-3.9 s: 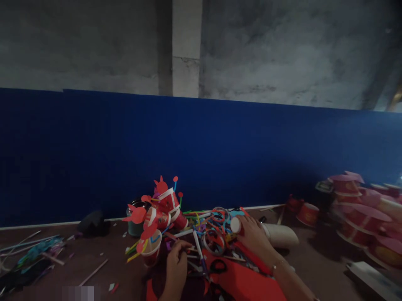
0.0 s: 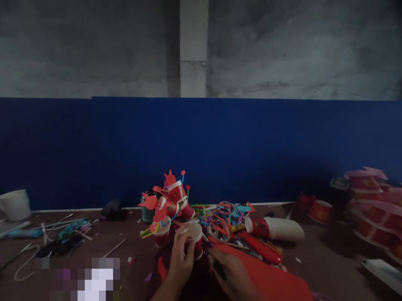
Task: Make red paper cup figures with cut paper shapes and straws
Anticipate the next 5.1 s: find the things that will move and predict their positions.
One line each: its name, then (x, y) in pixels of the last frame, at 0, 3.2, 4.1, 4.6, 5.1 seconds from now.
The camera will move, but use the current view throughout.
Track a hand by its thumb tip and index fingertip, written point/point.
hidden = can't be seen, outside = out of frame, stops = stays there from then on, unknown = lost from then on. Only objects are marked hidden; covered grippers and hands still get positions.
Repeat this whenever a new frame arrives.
black-handled scissors: (215, 263) hidden (218, 259) (215, 256) (225, 251)
left hand: (195, 240)/(195, 239) (197, 244)/(184, 223) (197, 242)/(190, 227) stops

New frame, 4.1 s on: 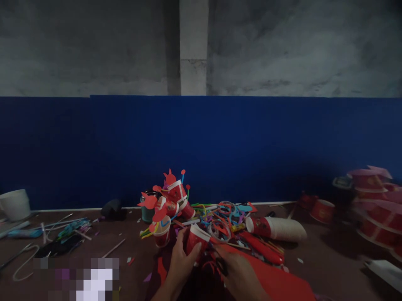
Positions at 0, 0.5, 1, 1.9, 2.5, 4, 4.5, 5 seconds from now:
red paper cup: (197, 242) (196, 240) (197, 237) (196, 236) (197, 237) (205, 241) (195, 238) (195, 240)
black-handled scissors: (219, 260) (216, 256) (225, 251) (220, 255) (222, 259) (230, 269) (226, 269) (222, 269)
left hand: (197, 242)/(190, 227) (198, 242)/(191, 226) (199, 244)/(189, 225) (200, 244)/(190, 225) (201, 245)/(191, 225) (209, 258)/(203, 232) (200, 243)/(186, 222) (198, 245)/(195, 235)
right hand: (216, 260)/(208, 253) (221, 259)/(210, 248) (211, 249)/(208, 254) (221, 255)/(210, 246) (214, 252)/(211, 259) (212, 252)/(211, 253) unknown

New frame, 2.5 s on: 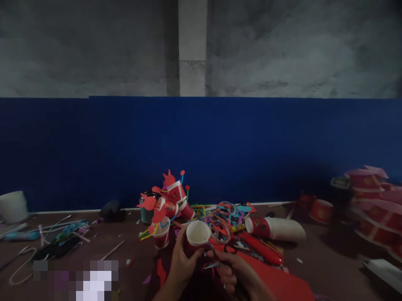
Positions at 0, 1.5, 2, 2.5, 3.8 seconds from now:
red paper cup: (197, 238) (205, 242) (194, 239) stops
black-handled scissors: (222, 260) (230, 270) (226, 270) (222, 271) (219, 267)
left hand: (201, 246)/(191, 226) (209, 259)/(203, 233) (200, 244)/(186, 223) (198, 246)/(195, 236) (195, 244)/(196, 243)

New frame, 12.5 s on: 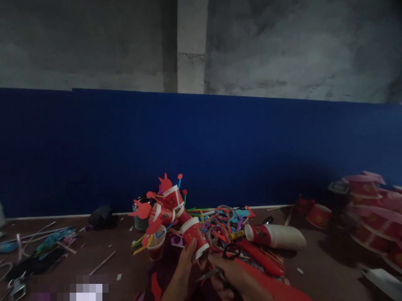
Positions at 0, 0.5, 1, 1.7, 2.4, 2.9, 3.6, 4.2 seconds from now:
red paper cup: (195, 238) (187, 235) (195, 242) (194, 242) (190, 237) (189, 236) (188, 234) (202, 246)
black-handled scissors: (219, 269) (216, 274) (215, 277) stops
wooden stick: hidden hidden hidden (235, 232) (217, 252) (205, 265) (228, 271) (235, 227)
left hand: (197, 235)/(200, 238) (195, 240)/(184, 230) (206, 252)/(192, 235) (198, 240)/(193, 234) (185, 233)/(193, 234) (185, 232)/(192, 234) (191, 235)/(190, 233) (213, 254)/(198, 234)

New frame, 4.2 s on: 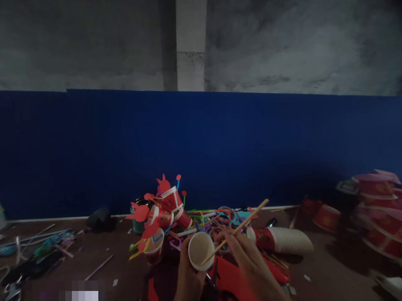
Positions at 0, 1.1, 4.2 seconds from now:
wooden stick: (234, 232) (223, 243) (229, 233)
left hand: (212, 260)/(196, 238) (208, 258)/(194, 239) (217, 268)/(204, 240)
right hand: (226, 232)/(217, 242) (211, 247)/(207, 250) (220, 226)/(220, 243)

